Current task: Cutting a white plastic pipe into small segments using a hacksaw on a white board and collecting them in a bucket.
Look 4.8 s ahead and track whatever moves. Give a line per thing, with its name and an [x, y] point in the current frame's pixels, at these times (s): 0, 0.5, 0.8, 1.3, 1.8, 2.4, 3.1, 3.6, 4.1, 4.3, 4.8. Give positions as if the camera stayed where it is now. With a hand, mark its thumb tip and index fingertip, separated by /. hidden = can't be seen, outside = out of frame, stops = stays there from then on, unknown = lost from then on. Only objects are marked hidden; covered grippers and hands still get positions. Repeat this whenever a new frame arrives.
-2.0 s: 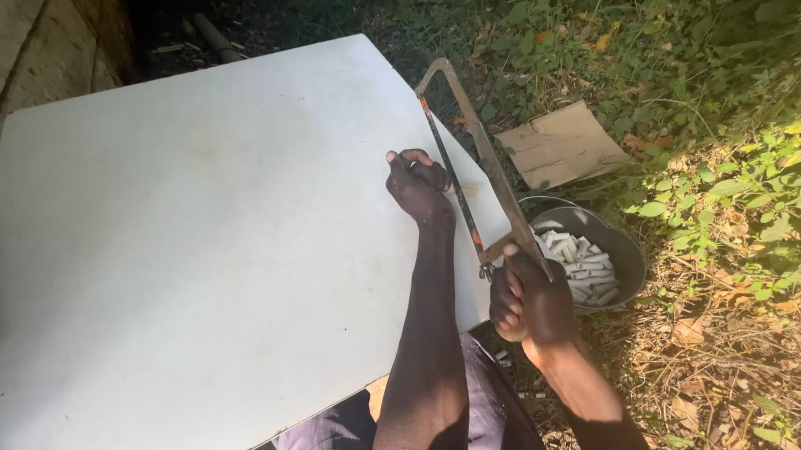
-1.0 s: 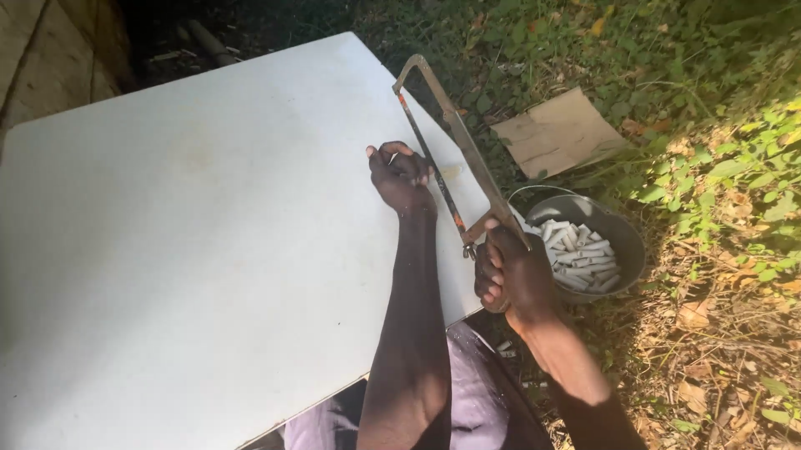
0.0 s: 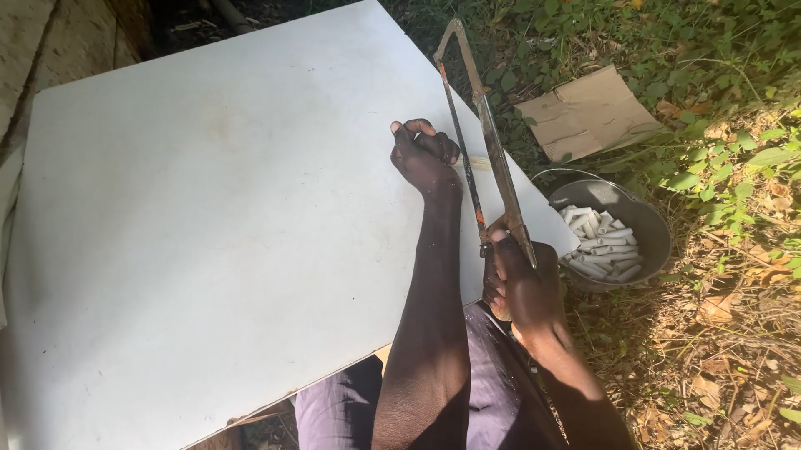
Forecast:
metal hacksaw: [494, 148] [491, 159] [489, 180] [488, 143] [491, 181] [474, 154] [476, 181] [486, 175] [479, 166] [482, 138] [453, 146]
short white plastic pipe: [456, 159] [447, 154] [441, 152] [444, 151] [436, 151] [434, 156] [423, 156] [434, 159] [433, 161] [445, 164] [433, 163]
left hand: [396, 125]/[434, 130] [395, 115]/[433, 135] [380, 122]/[418, 129] [382, 127]/[424, 126] [379, 124]/[409, 140] [365, 132]/[405, 144] [351, 134]/[390, 143] [358, 129]/[401, 142] [358, 131]/[404, 149] [367, 133]/[410, 146] [359, 153]/[390, 155]
right hand: [507, 233]/[509, 259] [498, 246]/[495, 261] [500, 281]/[508, 346] [489, 218]/[491, 263] [511, 284]/[535, 328] [485, 236]/[501, 254] [498, 283]/[511, 345] [497, 271]/[506, 326] [487, 258]/[511, 301] [480, 208]/[488, 254] [458, 227]/[457, 275]

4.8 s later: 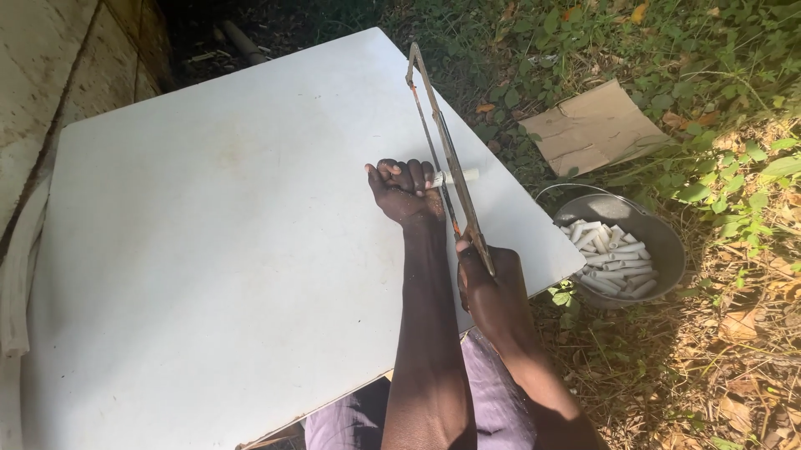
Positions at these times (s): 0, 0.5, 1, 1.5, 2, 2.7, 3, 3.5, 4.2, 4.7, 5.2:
metal hacksaw: [453, 162] [472, 155] [502, 119] [457, 150] [473, 166] [460, 173] [482, 158] [462, 188] [448, 155] [438, 155] [375, 157]
short white plastic pipe: [438, 179] [443, 178] [437, 172] [430, 174] [430, 176] [432, 177] [433, 180] [420, 174] [433, 173] [416, 165] [351, 147]
left hand: [366, 171]/[395, 172] [376, 168]/[400, 170] [365, 178]/[390, 170] [368, 169]/[397, 167] [369, 163]/[400, 160] [376, 161]/[407, 156] [387, 147]/[432, 153] [361, 165]/[389, 163] [375, 166]/[393, 156] [359, 169]/[373, 154] [294, 146]/[313, 137]
right hand: [461, 241]/[461, 288] [471, 221]/[482, 268] [505, 219]/[506, 266] [473, 242]/[464, 268] [495, 245]/[510, 289] [483, 244]/[492, 284] [527, 218]/[540, 260] [493, 264]/[513, 294] [467, 228]/[485, 274] [463, 231]/[479, 276] [406, 236]/[438, 274]

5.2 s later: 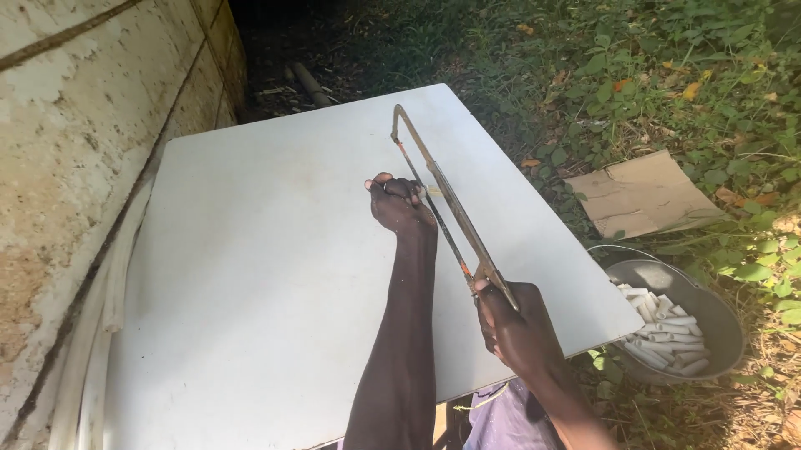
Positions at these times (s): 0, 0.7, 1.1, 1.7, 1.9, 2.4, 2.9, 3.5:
metal hacksaw: [453, 204] [457, 191] [435, 187] [449, 184] stops
short white plastic pipe: [421, 191] [400, 188] [399, 188] [412, 185] [406, 186] [397, 177] [417, 165] [426, 174]
small white pipe segment: hidden hidden hidden hidden [427, 188] [440, 168] [444, 166] [438, 173]
left hand: [370, 184]/[389, 179] [349, 175]/[362, 163] [372, 177]/[364, 159] [401, 171]/[405, 188] [390, 157]/[405, 190] [381, 162]/[409, 182] [421, 171]/[419, 162] [431, 170]/[427, 163]
right hand: [475, 279]/[504, 319] [476, 231]/[504, 256] [437, 210]/[452, 196] [416, 186]/[426, 191] [411, 190]/[424, 201] [419, 169]/[424, 184] [428, 170]/[425, 167] [441, 154]/[416, 163]

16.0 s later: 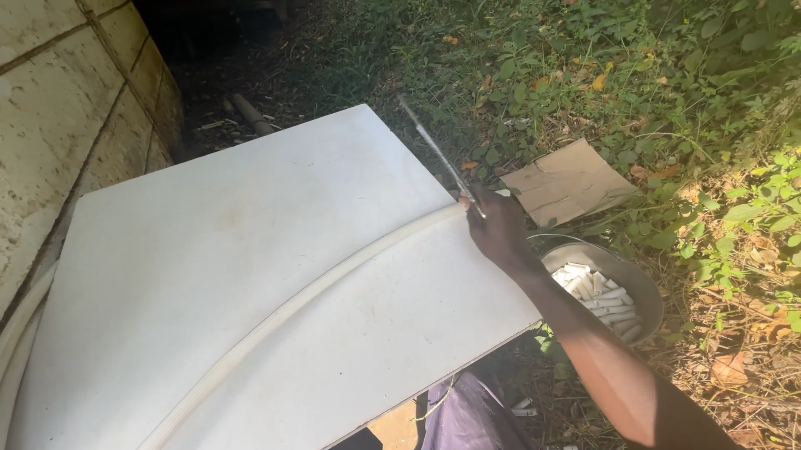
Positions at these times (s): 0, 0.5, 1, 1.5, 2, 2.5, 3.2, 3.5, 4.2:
metal hacksaw: [448, 169] [397, 187] [396, 203] [479, 192] [491, 217] [506, 235] [518, 206] [586, 181] [570, 225]
long curved white plastic pipe: [294, 304] [294, 304] [320, 305] [334, 326] [360, 337] [363, 335] [338, 346] [339, 341] [327, 330]
right hand: [474, 207]/[466, 200] [435, 223]/[426, 225] [431, 246]/[423, 240] [510, 234]/[500, 245] [513, 260]/[513, 257] [519, 262]/[522, 260] [557, 253]/[552, 241] [624, 266]/[623, 245] [610, 318]/[603, 363]

